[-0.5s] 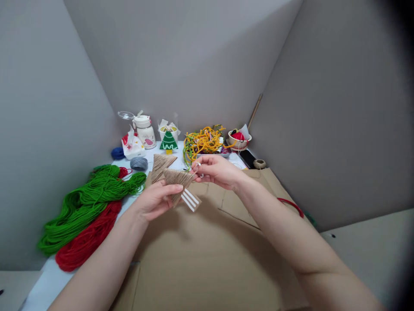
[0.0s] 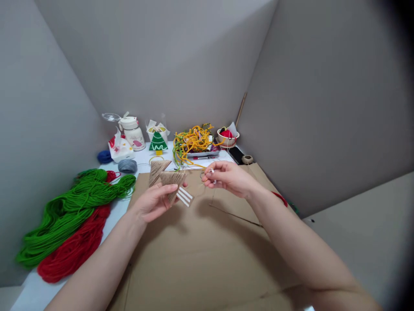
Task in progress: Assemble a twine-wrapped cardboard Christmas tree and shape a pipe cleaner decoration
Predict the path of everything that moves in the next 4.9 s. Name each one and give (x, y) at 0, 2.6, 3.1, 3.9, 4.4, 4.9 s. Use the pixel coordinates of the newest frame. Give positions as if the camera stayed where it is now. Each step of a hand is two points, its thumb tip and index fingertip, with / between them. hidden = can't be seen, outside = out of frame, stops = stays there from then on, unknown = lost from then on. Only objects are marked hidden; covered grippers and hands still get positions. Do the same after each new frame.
twine-wrapped cardboard tree: (170, 181) (175, 185) (170, 184) (174, 185) stops
jute twine strand: (199, 194) (191, 194) (191, 187) (191, 176) (200, 182) (196, 182)
left hand: (178, 189)/(183, 183) (182, 196)/(186, 189) (181, 191)/(177, 188) (185, 193)/(183, 188) (190, 194)/(188, 191) (188, 191)/(186, 189)
right hand: (207, 174)/(208, 173) (194, 193)/(194, 197) unknown

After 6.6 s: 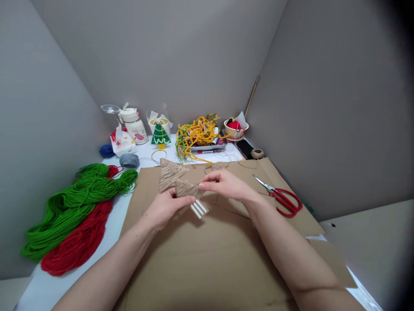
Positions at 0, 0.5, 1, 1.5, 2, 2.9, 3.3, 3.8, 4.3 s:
twine-wrapped cardboard tree: (182, 187) (184, 189) (185, 188) (183, 188) (171, 178) (160, 178) (172, 181) (180, 185) (181, 186)
jute twine strand: (200, 185) (200, 190) (210, 186) (207, 182) (197, 180) (175, 201) (191, 184) (201, 178) (203, 177)
left hand: (197, 198)/(193, 196) (199, 201)/(195, 199) (198, 200)/(198, 194) (197, 200)/(197, 193) (186, 184)/(184, 182) (179, 179)/(173, 181) (189, 186)/(181, 188) (195, 192)/(190, 190) (196, 194)/(191, 191)
right hand: (200, 189)/(199, 190) (199, 193)/(203, 199) (211, 188)/(208, 187) (207, 182)/(209, 183) (192, 185)/(191, 190) (182, 202)/(184, 207) (197, 184)/(197, 187) (205, 176)/(204, 179) (206, 176)/(205, 179)

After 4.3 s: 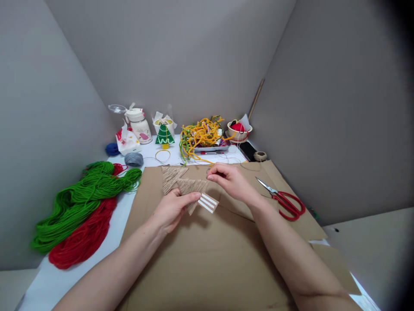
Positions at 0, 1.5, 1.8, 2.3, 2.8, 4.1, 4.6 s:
twine-wrapped cardboard tree: (186, 186) (161, 175) (165, 174) (166, 176) (158, 176) (164, 179) (164, 180)
jute twine strand: (208, 177) (185, 201) (194, 196) (194, 196) (184, 192) (183, 207) (183, 208)
left hand: (200, 194)/(195, 190) (176, 176)/(173, 169) (180, 177)/(177, 173) (182, 181)/(178, 177) (177, 178)/(173, 173) (181, 179)/(177, 177) (181, 179)/(177, 178)
right hand: (210, 176)/(209, 180) (192, 207)/(186, 210) (210, 160)/(209, 162) (209, 154)/(212, 154) (195, 202)/(188, 193) (189, 213)/(186, 215) (188, 214)/(186, 216)

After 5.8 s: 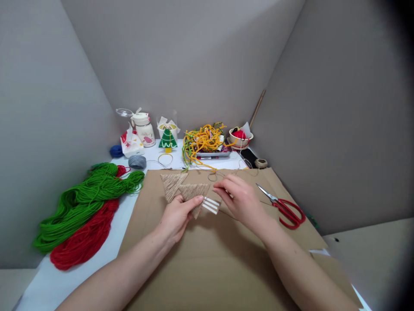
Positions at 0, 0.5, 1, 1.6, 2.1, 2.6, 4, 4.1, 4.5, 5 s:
twine-wrapped cardboard tree: (188, 191) (194, 195) (191, 191) (171, 184) (177, 185) (189, 192) (172, 183) (172, 183) (176, 185) (189, 191)
jute twine strand: (213, 188) (217, 187) (213, 186) (185, 216) (193, 211) (214, 188) (187, 217) (187, 217) (192, 213) (212, 190)
left hand: (203, 197)/(193, 199) (208, 202)/(196, 204) (205, 199)/(201, 197) (191, 185)/(188, 181) (194, 189)/(187, 191) (204, 198)/(196, 198) (191, 185)/(187, 182) (191, 184)/(187, 182) (194, 187)/(188, 186) (206, 198)/(199, 196)
right hand: (217, 190)/(216, 192) (221, 187)/(218, 189) (214, 188)/(211, 193) (189, 222)/(192, 228) (197, 214)/(199, 220) (217, 189)/(217, 191) (189, 221)/(193, 227) (190, 222)/(194, 228) (195, 216)/(198, 222) (215, 191)/(214, 194)

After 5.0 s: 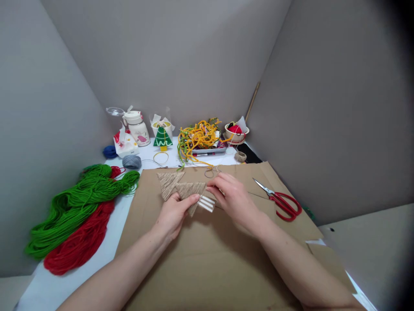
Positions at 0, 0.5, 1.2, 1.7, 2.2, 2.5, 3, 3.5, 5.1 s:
twine-wrapped cardboard tree: (184, 189) (189, 193) (192, 196) (189, 193) (189, 193) (189, 193) (186, 190) (185, 187) hidden
jute twine strand: (206, 187) (210, 187) (214, 191) (214, 185) (213, 184) (213, 184) (211, 183) (204, 187) (293, 72)
left hand: (201, 195)/(194, 194) (204, 199)/(198, 198) (208, 207)/(202, 201) (204, 203)/(195, 199) (204, 202)/(198, 198) (204, 202)/(198, 198) (202, 198)/(194, 197) (197, 194)/(191, 194) unknown
right hand: (210, 188)/(209, 191) (214, 188)/(211, 190) (217, 191)/(215, 194) (217, 185)/(217, 189) (216, 184)/(216, 188) (216, 184)/(215, 188) (214, 183)/(213, 187) (206, 187)/(205, 192) (303, 33)/(285, 49)

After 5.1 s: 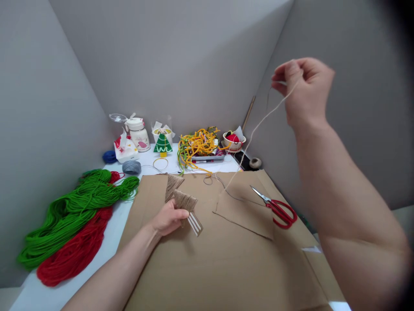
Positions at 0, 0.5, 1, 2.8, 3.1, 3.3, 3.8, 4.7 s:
twine-wrapped cardboard tree: hidden (182, 200) (182, 199) (182, 194) (184, 195) (180, 193) (174, 192) hidden
jute twine spool: (255, 163) (253, 164) (251, 164) (229, 155) stops
jute twine strand: (285, 95) (249, 176) (228, 197) (201, 196) (205, 196) (208, 187) (201, 199) (206, 194)
right hand: (292, 63)/(278, 73) (252, 170)/(245, 170) (255, 163)/(256, 162) (205, 196)/(202, 195) (205, 197)/(206, 201) (210, 192)/(208, 186) (205, 203)/(199, 201) (209, 196)/(205, 189)

